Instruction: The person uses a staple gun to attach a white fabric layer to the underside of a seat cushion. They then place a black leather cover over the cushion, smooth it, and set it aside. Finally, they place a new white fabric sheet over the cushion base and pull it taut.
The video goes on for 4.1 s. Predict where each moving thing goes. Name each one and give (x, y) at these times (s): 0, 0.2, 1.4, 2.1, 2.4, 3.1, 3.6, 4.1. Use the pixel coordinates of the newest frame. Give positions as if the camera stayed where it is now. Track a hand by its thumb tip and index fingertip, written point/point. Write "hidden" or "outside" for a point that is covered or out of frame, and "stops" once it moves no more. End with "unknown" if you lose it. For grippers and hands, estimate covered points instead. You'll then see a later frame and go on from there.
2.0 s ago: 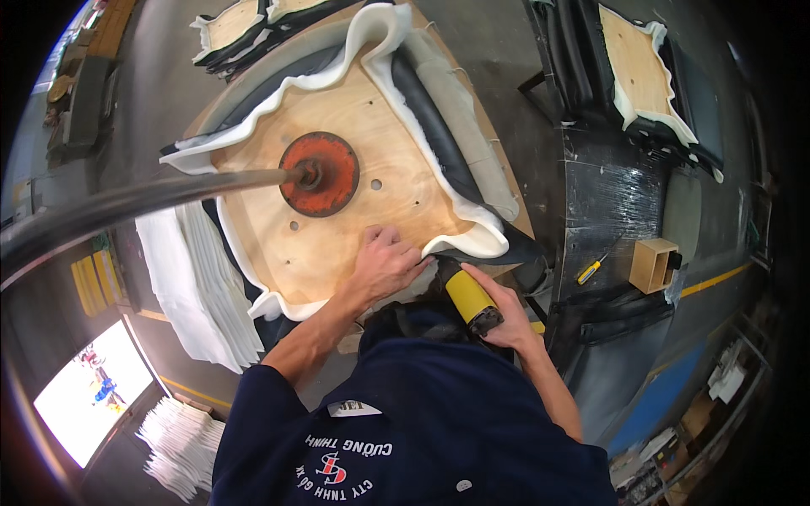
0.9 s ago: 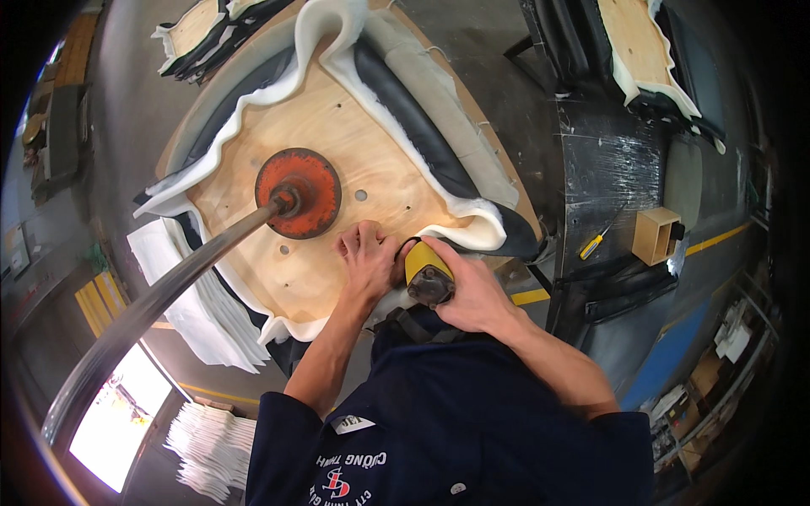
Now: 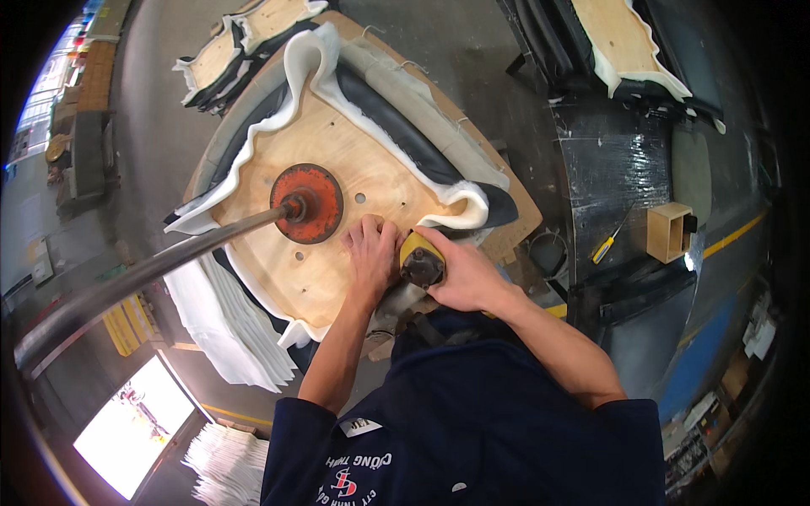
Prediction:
yellow and black staple gun: (420, 259) (439, 298) (462, 286) (429, 338) (415, 321) (409, 309) (407, 313) (399, 298)
plywood seat cushion with black cover and white padding: (324, 202) (324, 202) (317, 223) (322, 218) stops
left hand: (405, 238)/(393, 236) (404, 224)/(394, 216) (375, 336)/(374, 327) (388, 305)/(371, 307) (385, 297)/(370, 295) (386, 293)/(373, 289) (388, 295)/(378, 291) (379, 286)/(367, 284)
right hand: (431, 288)/(421, 232) (449, 319)/(430, 267) (451, 309)/(453, 261) (427, 352)/(416, 312) (410, 341)/(402, 295) (403, 333)/(398, 283) (401, 338)/(397, 286) (396, 326)/(389, 279)

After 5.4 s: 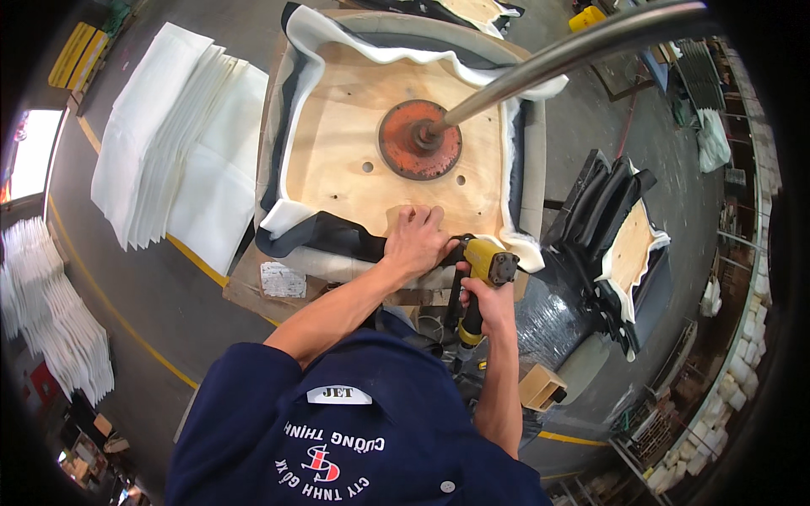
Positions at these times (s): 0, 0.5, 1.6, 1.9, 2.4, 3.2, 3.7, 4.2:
yellow and black staple gun: (487, 263) (481, 263) (477, 264) (480, 265) (473, 259) (474, 263) (469, 261) (479, 274)
left hand: (453, 245)/(438, 237) (451, 239)/(438, 234) (443, 246)/(426, 242) (445, 241)/(428, 237) (446, 237)/(430, 234) (443, 243)/(424, 241) (441, 238)/(424, 239) (426, 262)/(416, 238)
right hand: (465, 280)/(468, 260) (460, 284)/(477, 242) (454, 285)/(473, 242) (456, 285)/(477, 240) (453, 284)/(472, 239) (451, 284)/(472, 240) (446, 286)/(465, 239) (454, 292)/(479, 246)

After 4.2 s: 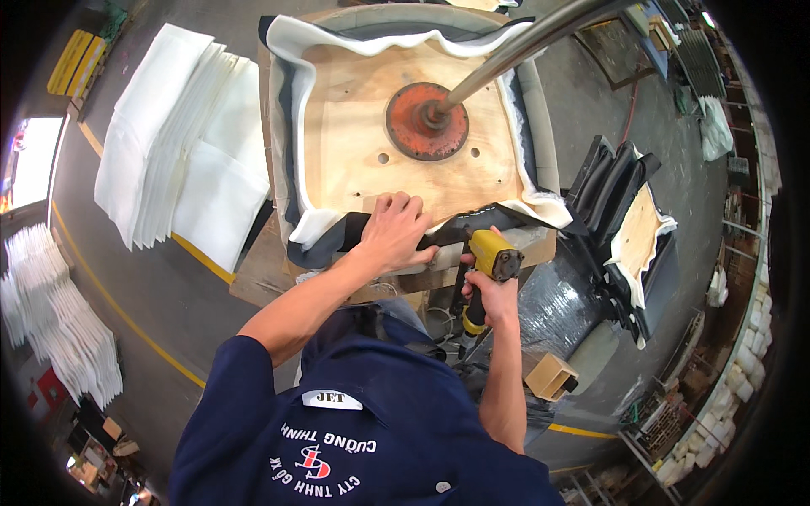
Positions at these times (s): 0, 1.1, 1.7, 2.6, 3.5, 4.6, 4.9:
yellow and black staple gun: (492, 257) (476, 246) (487, 258) (477, 245) (472, 249) (473, 250) (487, 258)
left hand: (438, 247)/(428, 223) (443, 222)/(428, 225) (439, 245)/(419, 222) (444, 224)/(427, 222) (440, 229)/(423, 229) (439, 223)/(424, 222) (442, 229)/(422, 226)
right hand: (469, 276)/(491, 229) (455, 272)/(471, 222) (464, 281)/(485, 232) (456, 272)/(470, 223) (452, 275)/(466, 223) (452, 276)/(469, 225) (462, 281)/(482, 230)

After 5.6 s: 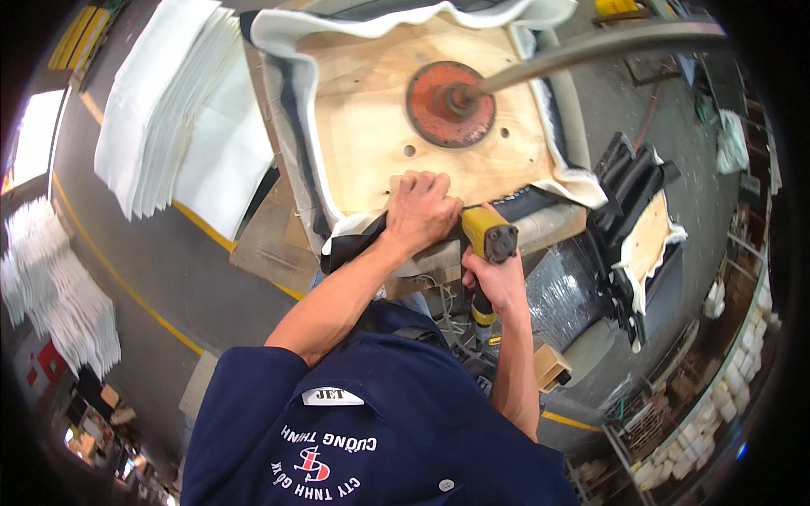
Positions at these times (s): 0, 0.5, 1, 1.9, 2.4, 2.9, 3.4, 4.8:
yellow and black staple gun: (487, 237) (493, 254) (487, 246) (484, 254) (485, 247) (471, 244) (467, 253) (470, 256)
left hand: (459, 210)/(446, 209) (452, 222)/(438, 210) (451, 216)/(441, 213) (446, 218)/(437, 212) (443, 226)/(439, 183) (441, 227)/(443, 173) (437, 230)/(443, 176) (433, 229)/(435, 169)
right hand: (468, 261)/(483, 213) (468, 277)/(493, 224) (464, 270)/(481, 216) (460, 279)/(481, 222) (458, 270)/(481, 217) (448, 268)/(470, 215) (443, 277)/(464, 223) (442, 279)/(468, 225)

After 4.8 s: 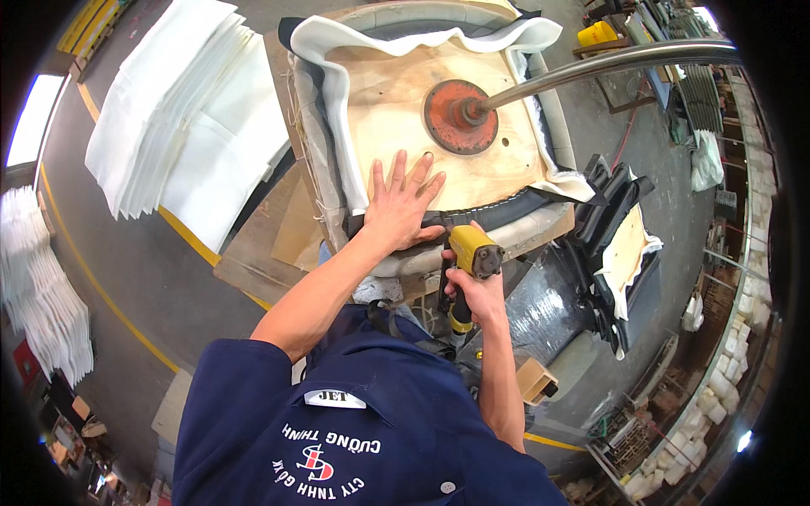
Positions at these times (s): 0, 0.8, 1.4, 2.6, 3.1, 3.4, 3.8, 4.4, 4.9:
yellow and black staple gun: (475, 252) (470, 242) (476, 343) (467, 300) (477, 280) (484, 269) (489, 249) (500, 235) (482, 262)
plywood seat cushion with black cover and white padding: (447, 130) (447, 130) (462, 140) (460, 140) (458, 135) stops
left hand: (438, 231)/(443, 176) (440, 227)/(445, 177) (451, 217)/(453, 181) (442, 242)/(444, 231) (461, 239)/(453, 221) (463, 235)/(462, 214) (467, 228)/(469, 213) (471, 217)/(479, 205) (412, 230)/(410, 214)
right hand: (451, 273)/(471, 226) (449, 266)/(468, 220) (457, 350)/(493, 321) (450, 308)/(486, 277) (458, 293)/(491, 257) (469, 281)/(493, 246) (478, 268)/(491, 235) (487, 253)/(499, 225) (466, 280)/(490, 240)

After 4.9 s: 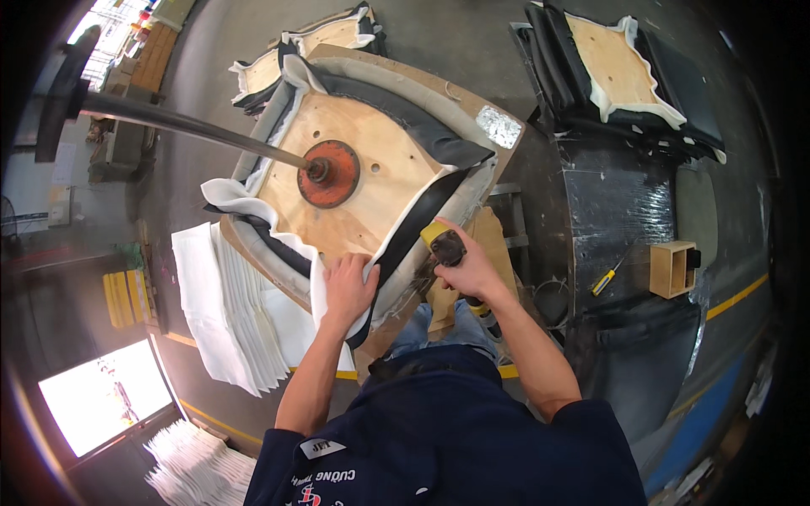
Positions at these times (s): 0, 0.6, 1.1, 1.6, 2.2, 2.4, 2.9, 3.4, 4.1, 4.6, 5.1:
yellow and black staple gun: (443, 244) (441, 247) (411, 249) (428, 235) (458, 200) (447, 202) (439, 197) (433, 208) (431, 200) (420, 215) (427, 218)
left hand: (378, 271)/(370, 261) (399, 257)/(389, 250) (402, 254)/(391, 246) (391, 250)/(377, 241) (428, 255)/(438, 223) (431, 257)/(440, 226) (434, 252)/(440, 220) (435, 252)/(439, 223) (433, 254)/(436, 220) (433, 253)/(434, 227) (427, 271)/(428, 236)
right hand: (439, 271)/(436, 221) (433, 278)/(431, 226) (408, 277)/(402, 235) (420, 264)/(416, 226) (450, 226)/(446, 217) (441, 228)/(439, 222) (434, 225)/(436, 219) (430, 235)/(430, 226) (429, 227)/(430, 220) (418, 238)/(417, 231) (422, 246)/(415, 215)

